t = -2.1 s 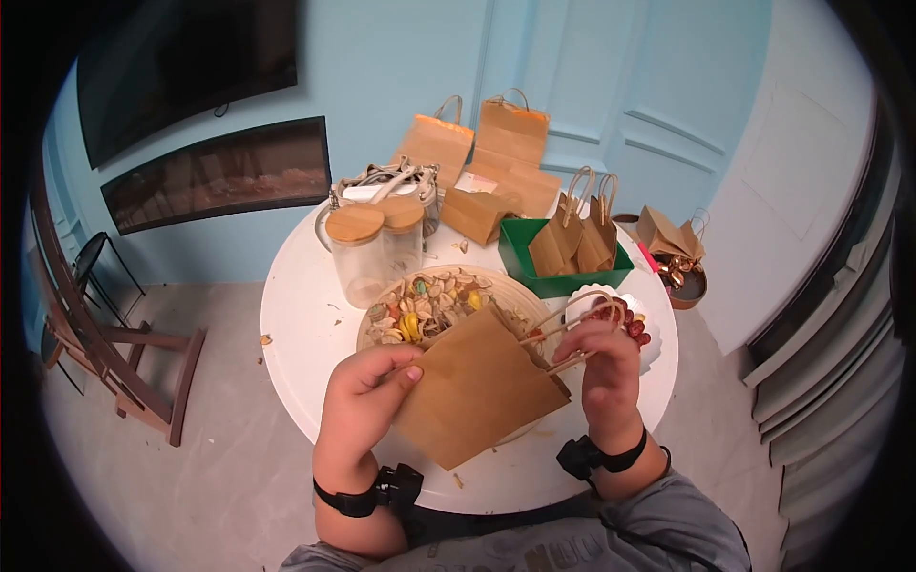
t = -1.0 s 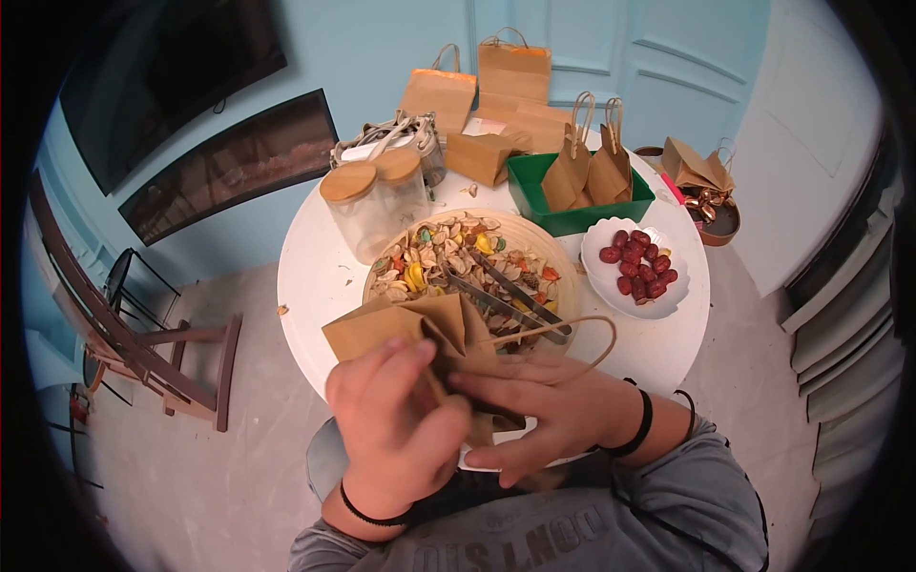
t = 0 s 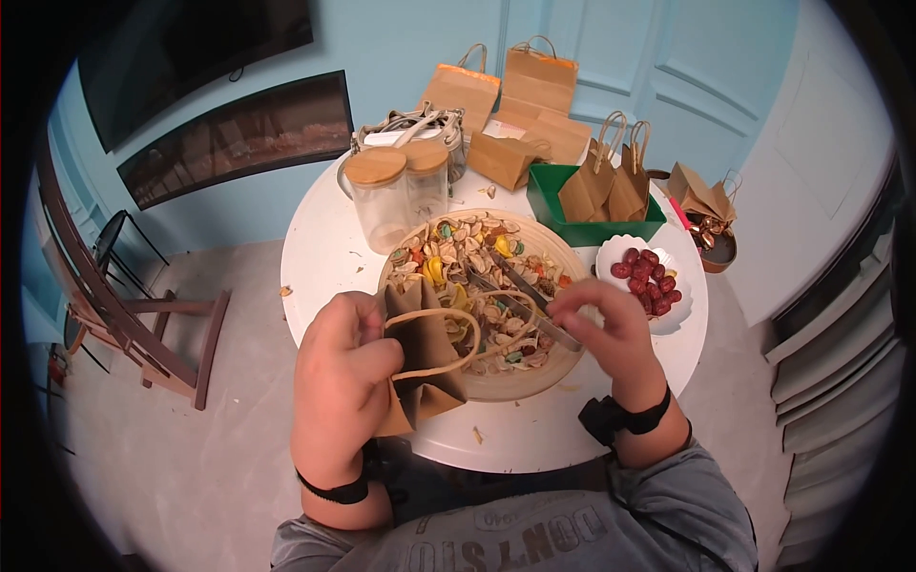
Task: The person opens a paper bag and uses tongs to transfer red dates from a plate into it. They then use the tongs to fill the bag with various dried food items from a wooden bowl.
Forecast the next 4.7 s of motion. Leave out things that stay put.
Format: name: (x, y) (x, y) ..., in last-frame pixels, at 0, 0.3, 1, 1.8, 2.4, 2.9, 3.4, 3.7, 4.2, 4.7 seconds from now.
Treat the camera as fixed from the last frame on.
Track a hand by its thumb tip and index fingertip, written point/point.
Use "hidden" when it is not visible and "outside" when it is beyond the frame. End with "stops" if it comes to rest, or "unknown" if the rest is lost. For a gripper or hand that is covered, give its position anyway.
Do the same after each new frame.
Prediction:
brown paper bag with handles: (418, 360) (430, 356) (440, 356) (440, 353) (432, 353) (434, 352) (437, 356) (433, 349) (432, 351) (434, 340)
metal tongs: (518, 296) (521, 289) (661, 269) (675, 278) (554, 340) (680, 286) (664, 300) (665, 304) (676, 287) (597, 324)
small bunch of red dates: hidden hidden hidden (648, 259) (458, 324) hidden hidden hidden hidden hidden
small bunch of red dates: hidden hidden hidden hidden hidden hidden (643, 290) (643, 290) (649, 263) (520, 289)
left hand: (385, 363)/(385, 363) (391, 350)/(398, 360) (403, 350)/(408, 352) (405, 348)/(408, 350) (393, 332)/(410, 346) (401, 340)/(406, 345) (407, 338)/(411, 344) (401, 332)/(408, 336) (402, 337)/(410, 341) (398, 330)/(414, 341)
right hand: (557, 331)/(553, 300) (529, 323)/(536, 295) (675, 295)/(685, 278) (691, 300)/(700, 289) (609, 382)/(609, 338) (703, 330)/(714, 300) (680, 325)/(687, 306) (677, 325)/(686, 312) (690, 316)/(702, 304) (636, 379)/(651, 338)

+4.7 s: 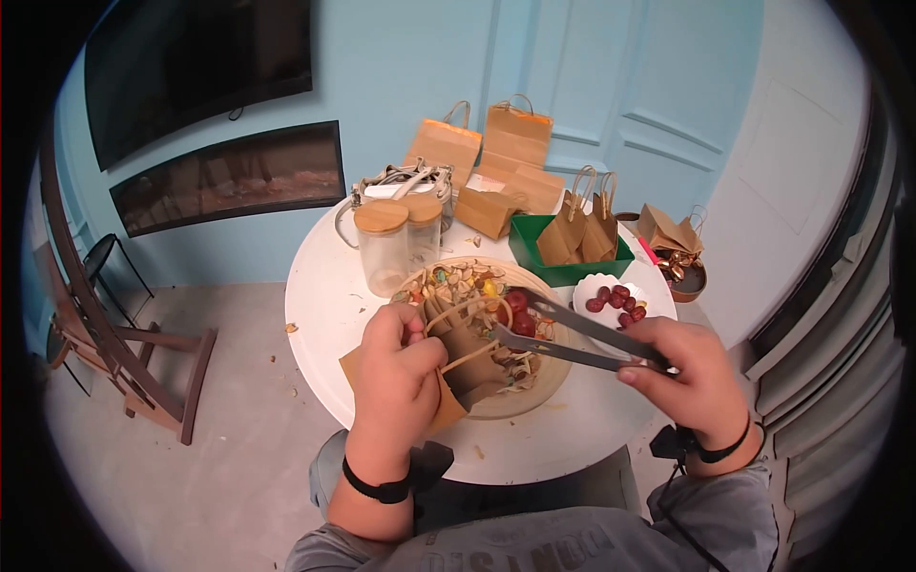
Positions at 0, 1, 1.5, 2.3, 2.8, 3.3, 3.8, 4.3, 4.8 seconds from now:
brown paper bag with handles: (451, 357) (438, 364) (440, 361) (431, 361) (434, 371) (437, 372) (440, 372) (434, 364) (428, 367)
metal tongs: (580, 336) (498, 297) (488, 307) (590, 265) (712, 333) (701, 338) (680, 330) (534, 360) (528, 334)
left hand: (420, 351)/(435, 358) (414, 332)/(422, 330) (416, 335)/(423, 332) (407, 334)/(415, 331) (410, 336)/(415, 334) (405, 329)/(412, 334) (411, 336)/(416, 340) (409, 337)/(414, 336) (398, 337)/(404, 337)
right hand: (613, 373)/(622, 341) (521, 325)/(526, 305) (515, 335)/(518, 314) (625, 313)/(634, 272) (724, 367)/(737, 348) (716, 368)/(728, 351) (696, 361)/(708, 338) (561, 383)/(563, 355) (557, 340)/(560, 323)

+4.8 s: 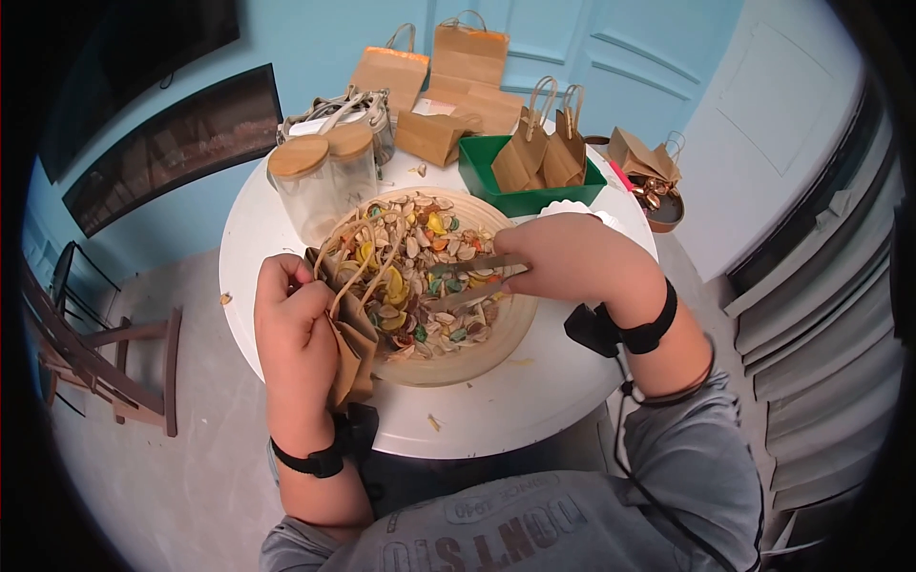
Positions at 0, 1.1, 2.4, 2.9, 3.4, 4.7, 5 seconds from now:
metal tongs: (475, 280) (493, 248) (465, 286) (476, 275) (497, 219) (366, 276) (359, 276)
clump of dried food pieces: hidden hidden hidden (434, 274) (447, 206) (303, 271) (298, 276)
left hand: (310, 302)/(316, 303) (311, 290)/(321, 290) (309, 306)/(316, 304) (305, 311)/(314, 311) (339, 310)/(344, 313) (300, 310)/(310, 299) (279, 309)/(289, 307)
right hand: (512, 287)/(515, 265) (521, 264)/(524, 251) (500, 300)/(508, 280) (503, 287)/(518, 273) (527, 250)/(541, 237) (417, 319)/(430, 294) (406, 311)/(420, 287)

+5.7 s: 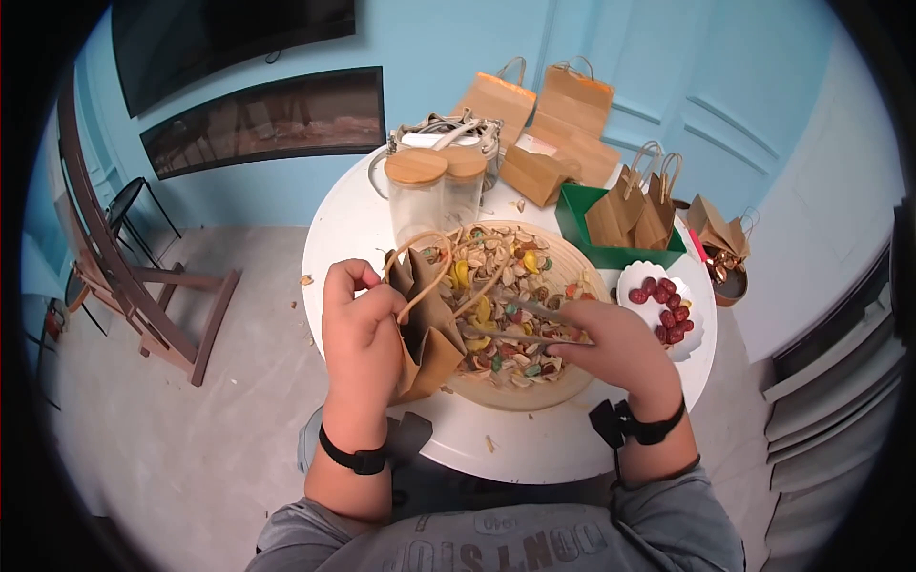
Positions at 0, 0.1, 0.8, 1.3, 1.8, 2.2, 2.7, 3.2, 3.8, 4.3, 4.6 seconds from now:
brown paper bag with handles: (426, 336) (426, 337) (434, 339) (430, 339) (452, 332) (461, 337) (459, 336) (447, 342) (428, 333) (384, 365) (407, 367)
metal tongs: (527, 322) (511, 335) (537, 305) (542, 299) (589, 282) (581, 284) (591, 255) (527, 304) (477, 338) (482, 362) (485, 377)
clump of dried food with yellow slice: hidden hidden (500, 288) (508, 289) (555, 252) (564, 271) (581, 247) (496, 305) hidden hidden hidden
left hand: (372, 302)/(391, 309) (380, 307)/(400, 314) (390, 301)/(406, 309) (387, 304)/(405, 311) (421, 320)/(440, 316) (438, 319)/(454, 317) (441, 316)/(455, 313) (421, 313)/(435, 308) (384, 321)/(394, 323) (341, 390)/(347, 399) (352, 351)/(356, 353)
right hand: (558, 348)/(569, 322) (545, 354)/(553, 330) (554, 325)/(564, 308) (563, 315)/(574, 310) (599, 317)/(607, 301) (597, 319)/(606, 305) (617, 293)/(631, 277) (577, 320)/(595, 300) (515, 351)/(521, 331) (497, 372)/(491, 354) (513, 401)/(512, 371)

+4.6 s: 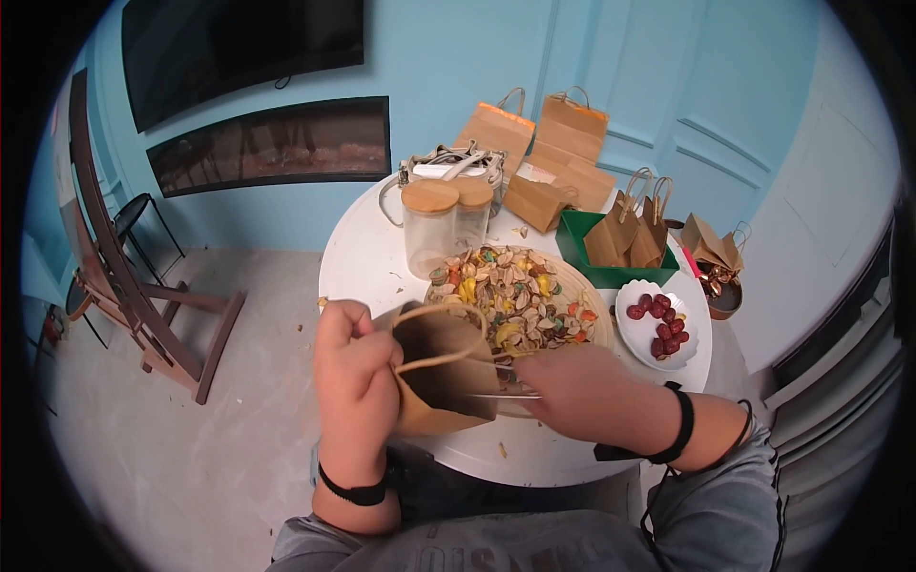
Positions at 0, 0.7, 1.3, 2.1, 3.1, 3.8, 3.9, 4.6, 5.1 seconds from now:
brown paper bag with handles: (437, 372) (412, 353) (416, 356) (448, 352) (434, 351) (451, 351) (449, 352) (443, 351) (442, 345)
metal tongs: (501, 383) (474, 265) (547, 295) (551, 314) (557, 288) (502, 310) (499, 312) (595, 317) (555, 357)
clump of dried food pieces: hidden hidden hidden hidden (518, 265) (464, 311) hidden hidden hidden
left hand: (386, 360)/(391, 360) (367, 338)/(373, 337) (377, 342)/(385, 341) (411, 334)/(419, 334) (393, 333)/(404, 335) (414, 330)/(425, 331) (411, 329)/(422, 330) (400, 325)/(409, 328) (398, 321)/(408, 322)
right hand: (526, 404)/(525, 378) (489, 283)/(505, 271) (561, 319)/(567, 305) (552, 334)/(561, 322) (578, 305)/(592, 300) (532, 322)/(546, 300) (535, 327)/(548, 302) (615, 336)/(624, 348) (574, 384)/(583, 362)

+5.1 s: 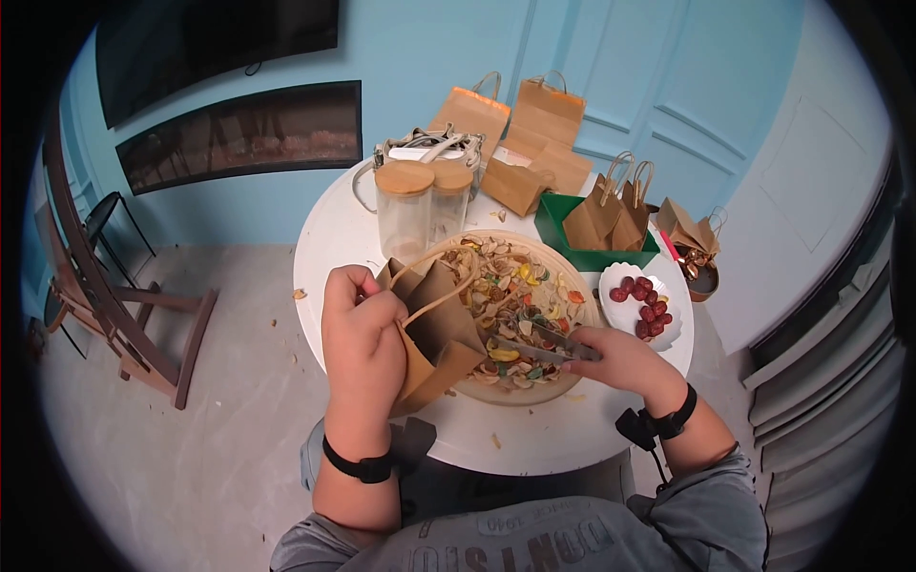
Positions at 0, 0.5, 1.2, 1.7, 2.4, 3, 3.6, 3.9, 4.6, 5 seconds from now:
metal tongs: (544, 343) (535, 335) (551, 336) (570, 255) (569, 238) (533, 324) (526, 328) (531, 327) (565, 268) (488, 303)
clump of dried food pieces: hidden hidden (511, 319) (525, 229) hidden hidden hidden hidden hidden hidden
clump of dried food pieces: hidden hidden hidden hidden hidden hidden (492, 311) (494, 309) (534, 241) hidden
left hand: (384, 313)/(396, 314) (382, 319)/(392, 320) (378, 319)/(387, 320) (389, 318)/(399, 318) (377, 313)/(388, 313) (368, 311)/(378, 308) (369, 309)/(378, 310) (365, 315)/(374, 315) (373, 313)/(384, 312) (383, 314)/(397, 312)
right hand: (565, 370)/(572, 348) (558, 355)/(575, 346) (564, 353)/(580, 352) (597, 284)/(613, 282) (595, 278)/(608, 280) (547, 341)/(560, 344) (548, 350)/(566, 340) (551, 345)/(567, 338) (585, 300)/(599, 296) (528, 343)/(558, 325)

